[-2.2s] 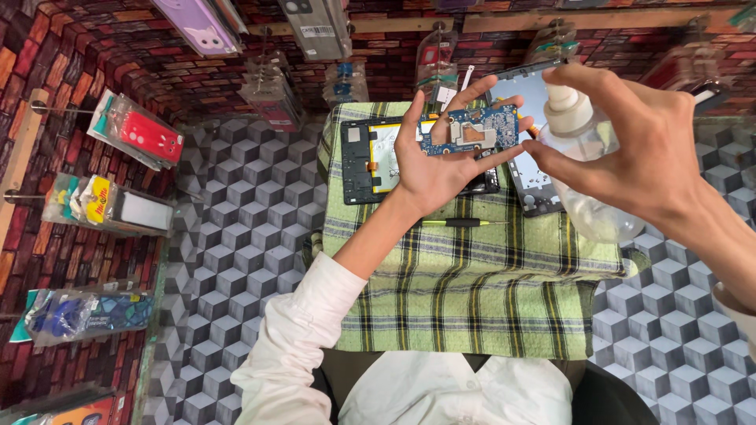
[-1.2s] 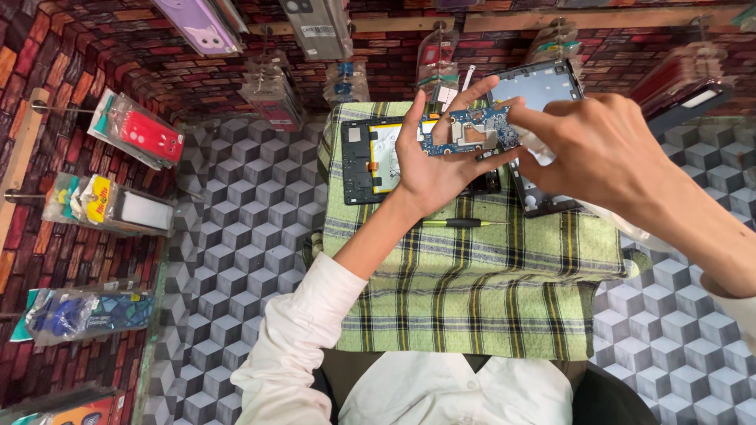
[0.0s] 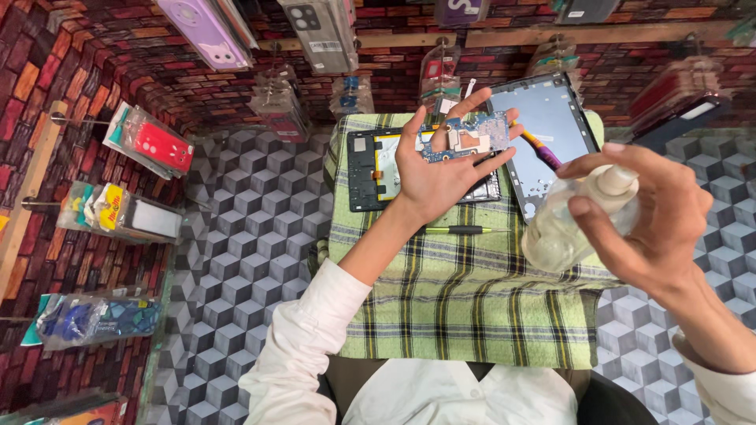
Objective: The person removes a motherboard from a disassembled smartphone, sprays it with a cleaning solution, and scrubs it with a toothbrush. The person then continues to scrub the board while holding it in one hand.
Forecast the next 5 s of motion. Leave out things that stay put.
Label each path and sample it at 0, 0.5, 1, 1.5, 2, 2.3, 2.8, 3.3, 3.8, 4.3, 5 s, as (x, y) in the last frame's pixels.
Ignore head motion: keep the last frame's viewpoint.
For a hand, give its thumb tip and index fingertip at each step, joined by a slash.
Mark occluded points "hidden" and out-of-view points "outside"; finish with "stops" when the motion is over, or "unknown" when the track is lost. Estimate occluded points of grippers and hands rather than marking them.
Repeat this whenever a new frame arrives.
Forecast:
clear spray bottle: (579, 221) (614, 229) (606, 230) stops
yellow and purple toothbrush: (547, 155) (547, 155) (547, 155) (548, 157) (575, 104) (558, 139) (554, 129) (557, 146) (560, 151) (553, 147) (551, 145)
left hand: (420, 104)/(486, 91) (418, 103)/(483, 91) (418, 106)/(480, 88) (414, 104)/(479, 85) (412, 105)/(474, 80) (414, 107)/(487, 92) (426, 112)/(505, 107) (414, 109)/(491, 101) (406, 110)/(483, 94) (412, 109)/(486, 94) (417, 111)/(490, 102)
right hand: (575, 192)/(614, 146) (636, 251)/(663, 142) (623, 154)/(630, 126) (564, 173)/(560, 157) (585, 125)/(600, 116) (575, 151)/(588, 142) (566, 144)/(571, 139) (576, 158)/(590, 149) (581, 159)/(585, 150) (572, 154)/(579, 150) (563, 160)/(576, 149)

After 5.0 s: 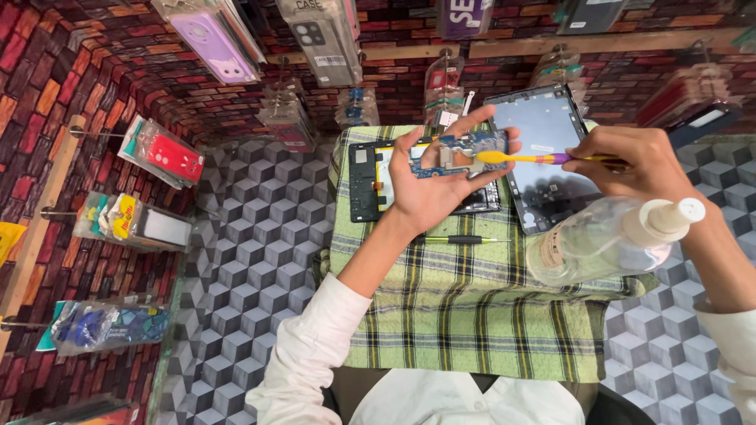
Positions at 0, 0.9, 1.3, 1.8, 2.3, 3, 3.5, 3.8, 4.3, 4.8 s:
blue circuit board: (462, 153) (476, 157) (475, 168) (472, 161) (465, 156) (456, 147) (463, 154) stops
yellow and purple toothbrush: (553, 158) (501, 171) (501, 158) (523, 167) (561, 159) (552, 164) (562, 144) (556, 152) (549, 169) (546, 157)
left hand: (421, 125)/(493, 116) (431, 122)/(504, 124) (435, 120)/(512, 135) (426, 118)/(507, 123) (421, 118)/(489, 102) (410, 118)/(479, 100) (417, 118)/(489, 110) (425, 121)/(496, 111) (427, 121)/(499, 113) (421, 119)/(496, 112)
right hand: (567, 172)/(581, 160) (527, 176)/(530, 163) (523, 164)/(537, 157) (549, 172)/(550, 164) (583, 170)/(593, 159) (571, 176)/(582, 166) (576, 157)/(587, 158) (569, 164)/(585, 160) (568, 174)/(580, 169) (569, 164)/(576, 158)

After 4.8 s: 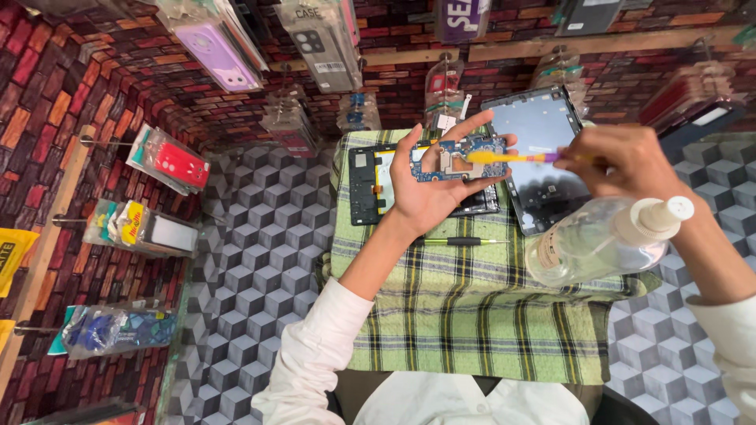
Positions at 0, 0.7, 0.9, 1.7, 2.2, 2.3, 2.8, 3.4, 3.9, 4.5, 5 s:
yellow and purple toothbrush: (542, 157) (554, 149) (544, 166) (546, 142) (523, 157) (520, 158) (517, 157) (519, 156) (542, 172) (546, 168) (544, 165)
left hand: (416, 121)/(491, 113) (405, 120)/(478, 108) (404, 120)/(477, 105) (413, 122)/(486, 113) (422, 128)/(491, 120) (421, 128)/(492, 120) (428, 133)/(494, 124) (424, 127)/(494, 119) (409, 122)/(481, 110) (410, 122)/(483, 113) (419, 125)/(491, 115)
right hand: (566, 164)/(573, 158) (575, 165)/(578, 161) (564, 178)/(577, 168) (561, 159)/(572, 156) (539, 170)/(551, 162) (541, 169)/(550, 161) (538, 168)/(544, 160) (539, 169)/(544, 159) (564, 183)/(573, 174) (569, 173)/(570, 166) (564, 175)/(573, 165)

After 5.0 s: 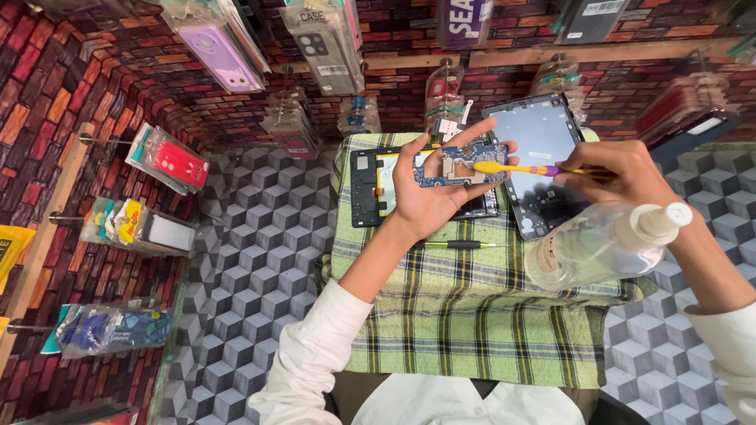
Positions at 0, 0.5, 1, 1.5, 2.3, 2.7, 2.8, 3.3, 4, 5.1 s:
blue circuit board: (463, 165) (465, 168) (461, 168) (452, 167) (440, 187) (440, 188) (440, 189) (440, 192) (438, 192) (438, 186)
clear spray bottle: (600, 246) (600, 246) (600, 246) (600, 246) (600, 246) (601, 229) (615, 229) (638, 97) (607, 107) (617, 107)
yellow and purple toothbrush: (545, 170) (541, 161) (537, 160) (594, 190) (739, 265) (656, 163) (714, 153) (746, 24) (685, 30) (695, 133)
left hand: (422, 130)/(493, 121) (425, 132)/(495, 123) (422, 136)/(494, 124) (403, 137)/(477, 121) (393, 155)/(472, 142) (393, 154)/(471, 143) (393, 155)/(470, 143) (395, 158)/(472, 148) (392, 157)/(468, 148) (392, 152)/(468, 142)
right hand: (565, 180)/(573, 170) (555, 173)/(566, 167) (556, 171)/(570, 161) (672, 211)/(685, 197) (621, 262)/(700, 236) (618, 220)/(659, 193) (635, 222)/(675, 194) (678, 79)/(723, 45) (621, 91)/(673, 57) (688, 161)/(677, 165)

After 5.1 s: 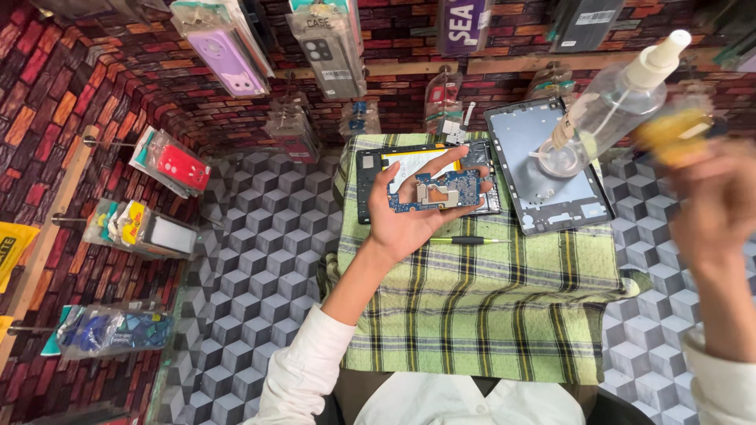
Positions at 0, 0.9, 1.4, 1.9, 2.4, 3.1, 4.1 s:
blue circuit board: (437, 191) (485, 192) (478, 186) (479, 189) (476, 188) (480, 193) (485, 200)
yellow and purple toothbrush: (685, 142) (539, 206) (527, 207) (523, 210) (500, 230) (519, 229) (495, 213)
left hand: (393, 158)/(466, 149) (446, 152)/(525, 163) (434, 146)/(516, 152) (439, 153)/(519, 159) (434, 157)/(515, 158) (438, 160)/(516, 166) (448, 157)/(527, 174)
right hand: (679, 168)/(668, 172) (558, 215)/(563, 217) (542, 215)/(553, 222) (545, 218)/(545, 219) (521, 233)/(531, 236) (538, 236)/(545, 239) (508, 221)/(527, 237)

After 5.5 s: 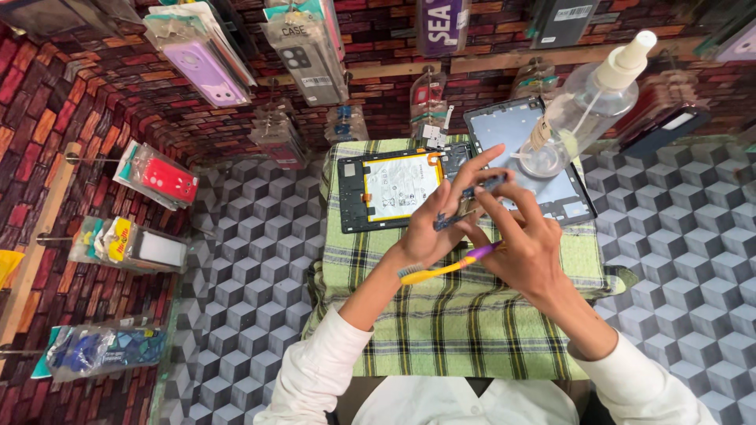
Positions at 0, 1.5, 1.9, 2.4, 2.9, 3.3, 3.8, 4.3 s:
blue circuit board: (470, 202) (487, 192) (477, 192) (470, 192) (469, 195) (468, 195) (464, 192) (472, 201)
yellow and purple toothbrush: (465, 261) (606, 179) (560, 183) (493, 224) (504, 231) (513, 233) (551, 213) (557, 182)
left hand: (437, 184)/(500, 150) (450, 152)/(519, 147) (445, 164)/(509, 141) (426, 137)/(497, 134) (426, 139)/(497, 140) (425, 139)/(498, 145) (432, 154)/(493, 145) (449, 169)/(497, 162)
right hand: (465, 226)/(478, 190) (519, 197)/(519, 194) (508, 205)/(506, 204) (505, 236)/(517, 245) (524, 245)/(524, 247) (525, 248)/(529, 252) (551, 224)/(540, 234) (511, 198)/(525, 196)

